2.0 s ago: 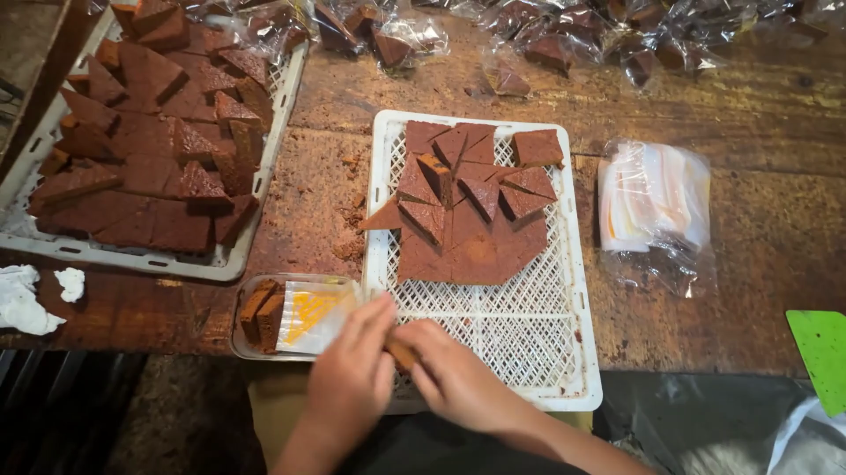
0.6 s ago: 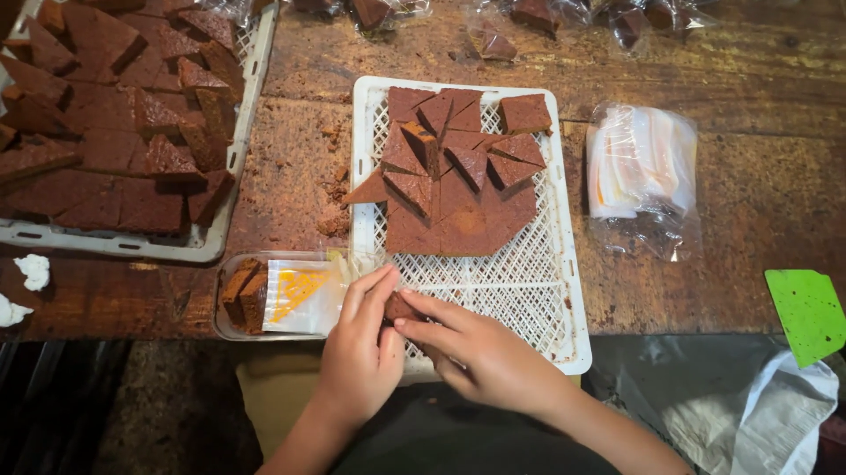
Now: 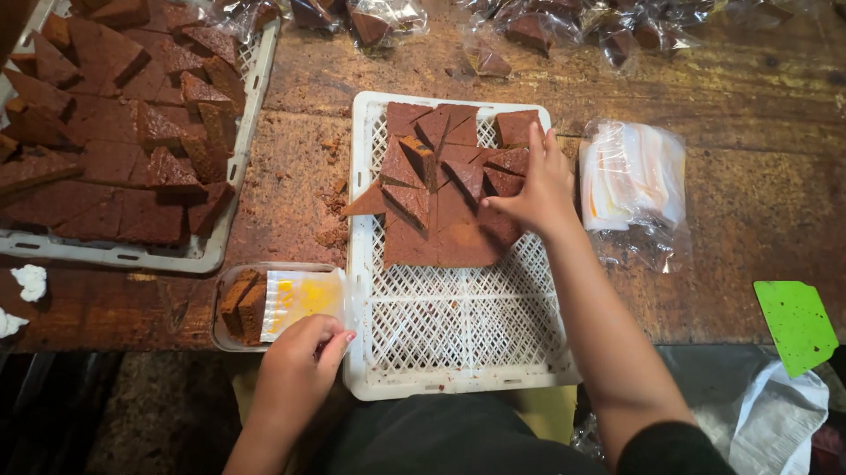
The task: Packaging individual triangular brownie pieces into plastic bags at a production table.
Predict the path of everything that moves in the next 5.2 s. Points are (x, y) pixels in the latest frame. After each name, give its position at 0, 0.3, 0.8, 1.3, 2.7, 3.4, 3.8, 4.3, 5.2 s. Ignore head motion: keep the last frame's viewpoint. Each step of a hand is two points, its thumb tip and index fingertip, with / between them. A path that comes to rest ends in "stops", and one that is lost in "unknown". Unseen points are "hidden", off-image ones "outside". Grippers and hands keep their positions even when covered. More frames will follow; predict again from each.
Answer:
triangular brownie piece: (510, 161) (515, 156) (518, 263) (454, 342) hidden hidden hidden hidden hidden
triangular brownie piece: (502, 183) (497, 177) (488, 284) (488, 284) hidden hidden hidden hidden hidden
triangular brownie piece: (465, 178) (465, 178) (465, 178) (465, 178) (455, 170) (423, 276) hidden hidden hidden
triangular brownie piece: hidden hidden hidden hidden hidden hidden hidden (503, 251) (472, 260)
triangular brownie piece: hidden hidden hidden hidden hidden hidden hidden (501, 282) (506, 313)
triangular brownie piece: hidden hidden hidden hidden hidden hidden hidden (513, 312) (515, 347)
triangular brownie piece: hidden hidden hidden hidden hidden hidden hidden (481, 317) (478, 362)
triangular brownie piece: hidden hidden hidden hidden hidden hidden hidden (425, 283) (414, 297)
triangular brownie piece: hidden hidden hidden hidden hidden hidden hidden (428, 304) (412, 329)
clear plastic bag with yellow print: (307, 301) (305, 301) (307, 304) (457, 343) hidden hidden hidden hidden hidden
clear plastic bag with yellow print: hidden hidden hidden hidden (306, 297) (432, 288) hidden hidden hidden
clear plastic bag with yellow print: hidden hidden hidden hidden hidden (302, 309) (305, 304) (306, 303) (482, 279)
left hand: (348, 337)/(339, 338) (334, 337)/(341, 337) (352, 332)/(369, 303) (407, 363)/(437, 347) (335, 322)/(343, 315) (425, 357)/(456, 333) (346, 335)/(338, 340) (331, 339)/(341, 323) (372, 338)/(395, 303)
right hand: (482, 203)/(535, 124) (502, 174)/(519, 149) (518, 285)/(540, 267) (491, 334)/(435, 324) (448, 182)/(460, 156) (454, 297)/(424, 279) (474, 142)/(481, 140) (502, 263)/(506, 245) (537, 288)/(488, 240)

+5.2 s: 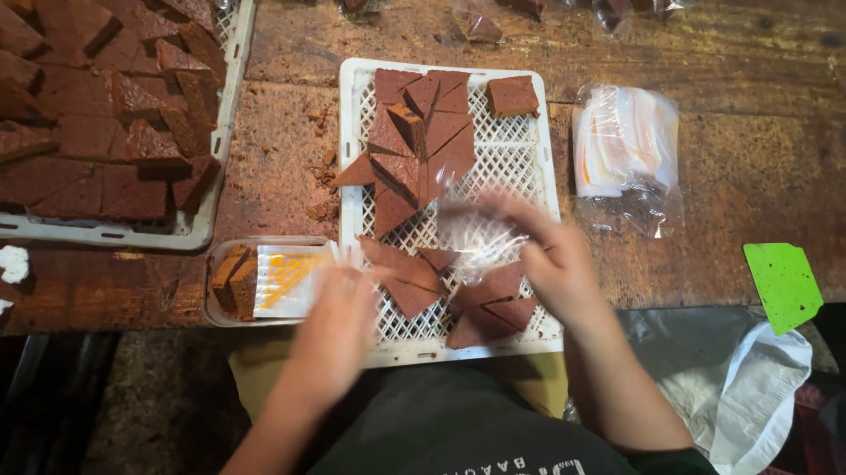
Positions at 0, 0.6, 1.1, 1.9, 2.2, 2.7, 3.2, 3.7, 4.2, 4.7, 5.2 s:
thick brownie chunk: (451, 178) (443, 180) (438, 180) (729, 253) (722, 255) (747, 218) (750, 220) (750, 220) hidden hidden hidden
triangular brownie piece: (504, 281) (504, 281) (504, 281) (504, 281) (504, 281) (504, 281) (522, 263) (417, 276) hidden hidden hidden
clear plastic bag with yellow print: (291, 280) (296, 277) (294, 277) (294, 274) (291, 275) (288, 276) (292, 274) (422, 292) hidden hidden hidden
left hand: (368, 309)/(389, 273) (335, 314)/(334, 303) (335, 314)/(339, 301) (312, 311)/(317, 304) (322, 307)/(328, 301) (307, 313)/(325, 304) (315, 310)/(343, 284) (416, 343)/(445, 318) (335, 314)/(328, 298) (330, 315)/(328, 302) (334, 309)/(335, 298)
right hand: (532, 250)/(481, 203) (451, 217)/(444, 173) (445, 208)/(447, 163) (717, 255)/(745, 261) (722, 263)/(698, 282) (729, 227)/(751, 229) (521, 275)/(522, 242) (453, 302)/(411, 283) (433, 223)/(422, 220) (422, 255)/(411, 247) (416, 285)/(413, 248)

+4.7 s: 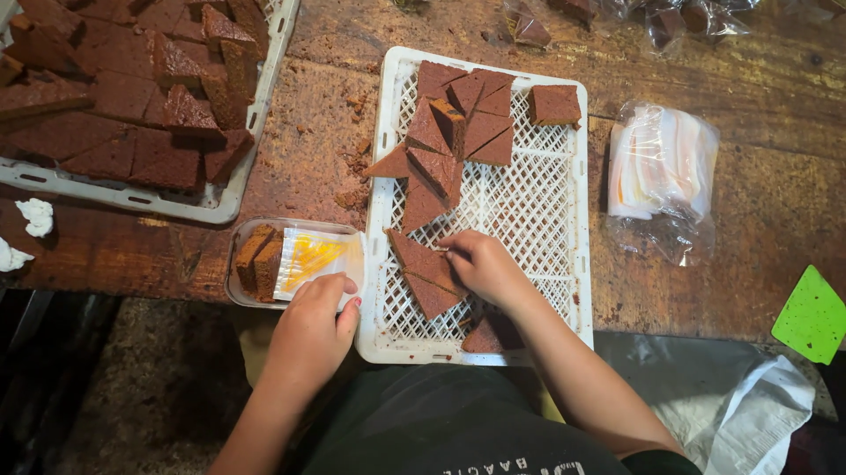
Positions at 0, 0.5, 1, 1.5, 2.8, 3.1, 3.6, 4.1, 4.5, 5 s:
triangular brownie piece: (511, 288) (511, 288) (511, 288) (511, 288) (511, 288) (500, 291) (491, 294) (466, 270) hidden hidden
triangular brownie piece: (540, 324) (540, 324) (540, 324) (540, 324) (540, 324) (540, 324) (540, 324) (540, 324) (528, 326) (553, 250)
triangular brownie piece: (431, 265) (428, 262) (446, 254) (414, 272) hidden hidden hidden hidden hidden hidden
triangular brownie piece: (431, 298) (431, 298) (431, 298) (431, 298) (413, 277) (448, 298) hidden hidden hidden hidden
clear plastic bag with yellow print: hidden hidden hidden hidden (319, 269) (451, 308) hidden hidden hidden hidden
clear plastic bag with yellow print: hidden hidden hidden hidden hidden (313, 270) (321, 263) (464, 287) hidden hidden
left hand: (351, 305)/(350, 292) (355, 300)/(357, 288) (358, 287)/(354, 283) (392, 295)/(411, 249) (371, 298)/(394, 252) (422, 339)/(457, 320) (344, 298)/(353, 290) (455, 359)/(492, 333) (362, 307)/(348, 302) (394, 310)/(421, 266)
right hand: (448, 255)/(436, 246) (439, 284)/(438, 247) (457, 276)/(461, 221) (433, 298)/(421, 272) (428, 295)/(422, 269) (483, 305)/(435, 286) (482, 308)/(504, 303) (463, 293)/(455, 254) (539, 326)/(523, 281) (577, 259)/(579, 244)

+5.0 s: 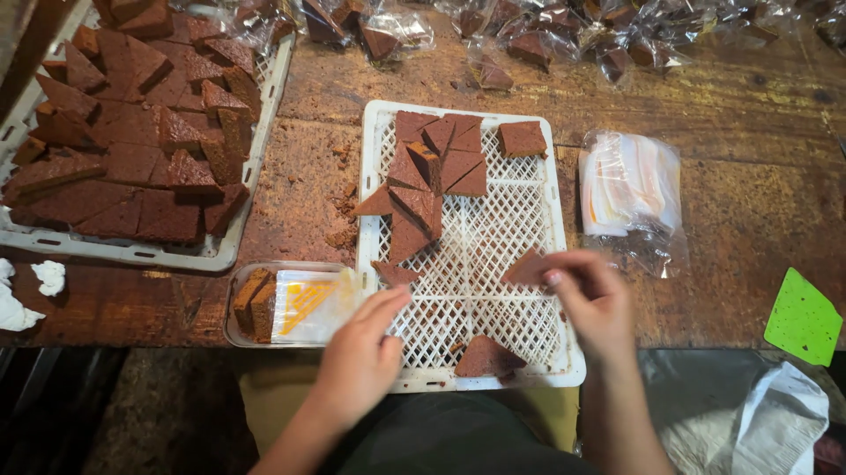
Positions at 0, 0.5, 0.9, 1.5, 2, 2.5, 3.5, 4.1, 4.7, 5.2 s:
triangular brownie piece: (527, 269) (477, 318) hidden hidden hidden hidden hidden hidden hidden hidden
triangular brownie piece: (486, 359) (486, 359) (480, 356) (427, 294) hidden hidden hidden hidden hidden hidden
small brownie wedge: (394, 274) (394, 274) (394, 274) (394, 274) (394, 274) (414, 273) (415, 278) (702, 298) (738, 292) (787, 284)
triangular brownie piece: (406, 239) (406, 239) (406, 239) (406, 239) (406, 239) (406, 239) (416, 257) (718, 300) hidden hidden
clear plastic bag with yellow print: (320, 302) (478, 321) hidden hidden hidden hidden hidden hidden hidden hidden
clear plastic bag with yellow print: hidden (316, 306) (317, 298) (410, 280) hidden hidden hidden hidden hidden hidden
left hand: (386, 339)/(409, 295) (427, 347)/(454, 325) (339, 332)/(343, 331) (432, 332)/(450, 294) (338, 345)/(344, 336) (343, 341)/(351, 329) (341, 343)/(352, 331) (334, 335)/(342, 322) (334, 341)/(340, 330) (329, 341)/(336, 329)
right hand: (550, 275)/(551, 262) (495, 317)/(461, 300) (482, 351)/(494, 331) (459, 360)/(428, 312) (550, 241)/(572, 207) (427, 279)/(407, 251) (414, 294)/(419, 236) (679, 298)/(738, 311) (732, 293)/(760, 289) (526, 182)/(558, 137)

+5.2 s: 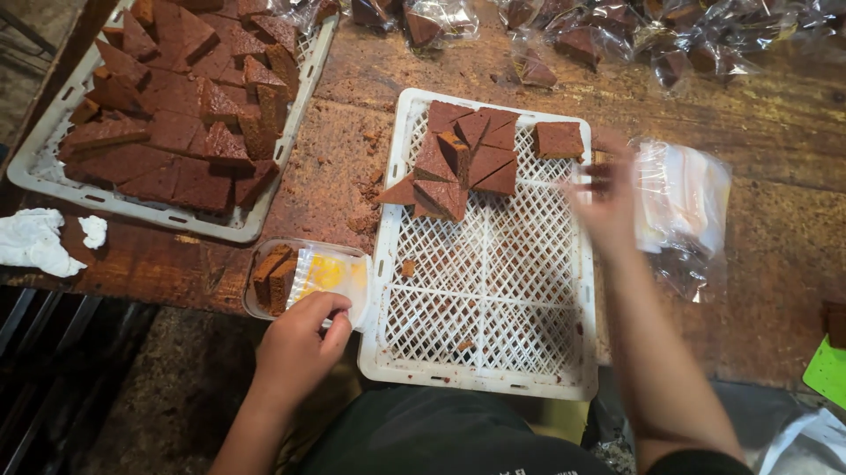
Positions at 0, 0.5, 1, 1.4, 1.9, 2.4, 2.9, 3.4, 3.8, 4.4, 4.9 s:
triangular brownie piece: (440, 198) (438, 205) (471, 304) (441, 326) stops
triangular brownie piece: (431, 161) (430, 159) (493, 286) (494, 286) (496, 286) (498, 286) (498, 286) (498, 286) (497, 286) (433, 288) (476, 288)
triangular brownie piece: (455, 153) (450, 148) (537, 379) hidden hidden hidden hidden hidden hidden hidden hidden
triangular brownie piece: hidden hidden (444, 199) (430, 234) (409, 282) (431, 277) hidden hidden hidden hidden hidden
clear plastic bag with yellow print: (329, 280) (330, 282) (336, 279) (330, 279) (331, 279) (430, 288) hidden hidden hidden hidden hidden
clear plastic bag with yellow print: hidden hidden hidden hidden hidden (325, 283) (330, 281) (430, 294) hidden hidden hidden
clear plastic bag with yellow print: hidden hidden hidden hidden hidden hidden hidden (327, 288) (338, 284) (336, 284) (474, 293)
left hand: (338, 320)/(347, 310) (332, 326)/(340, 317) (330, 313)/(341, 304) (316, 318)/(328, 309) (369, 311)/(388, 266) (422, 363)/(460, 337) (345, 309)/(358, 294) (418, 364)/(458, 334) (358, 306)/(356, 305) (335, 287)/(351, 266) (378, 323)/(405, 299)
right hand: (556, 184)/(597, 139) (423, 182)/(430, 136) (461, 231)/(463, 208) (433, 258)/(440, 232) (443, 297)/(421, 281) (443, 314)/(424, 264) (439, 299)/(443, 245) (438, 305)/(449, 276) (499, 282)/(535, 253) (465, 303)/(455, 284) (504, 294)/(468, 264)

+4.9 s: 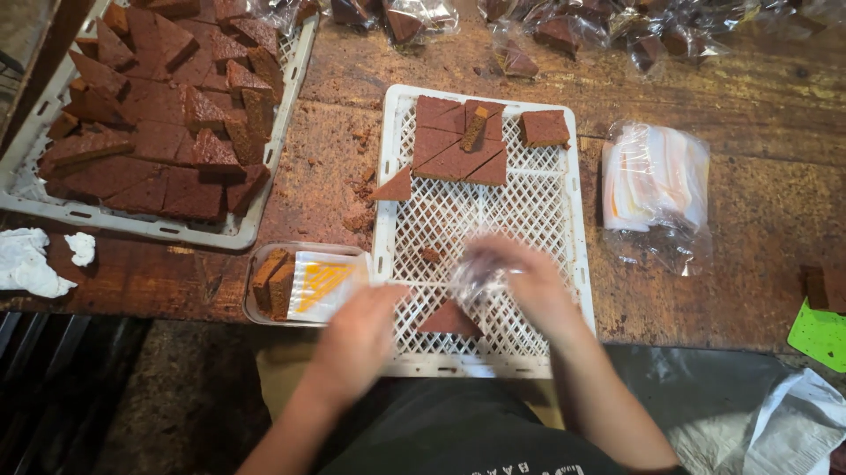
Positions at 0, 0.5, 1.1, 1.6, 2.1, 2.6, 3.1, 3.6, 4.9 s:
triangular brownie piece: (449, 321) (442, 319) (404, 271) hidden hidden hidden hidden hidden hidden
triangular brownie piece: (394, 187) (394, 187) (394, 187) (389, 184) (389, 280) hidden hidden hidden hidden
sliced brownie slab: (459, 141) (459, 141) (459, 141) (459, 141) (459, 141) (459, 141) (456, 139) (444, 189) (460, 269)
clear plastic bag with yellow print: (325, 286) (327, 277) (395, 265) hidden hidden hidden hidden hidden hidden
clear plastic bag with yellow print: hidden hidden (323, 287) (327, 278) (329, 279) (584, 42) hidden hidden hidden
left hand: (382, 318)/(407, 292) (348, 305)/(357, 300) (408, 323)/(428, 265) (368, 303)/(366, 302) (368, 308)/(387, 264) (357, 287)/(370, 268) (353, 285)/(358, 274) (355, 284)/(359, 276) (366, 298)/(360, 303)
right hand: (504, 279)/(468, 252) (448, 322)/(465, 325) (427, 301)/(430, 287) (418, 186)/(385, 140) (400, 295)/(386, 272) (577, 165)/(634, 127) (451, 72)/(455, 74) (424, 170)/(432, 156) (490, 253)/(520, 229)

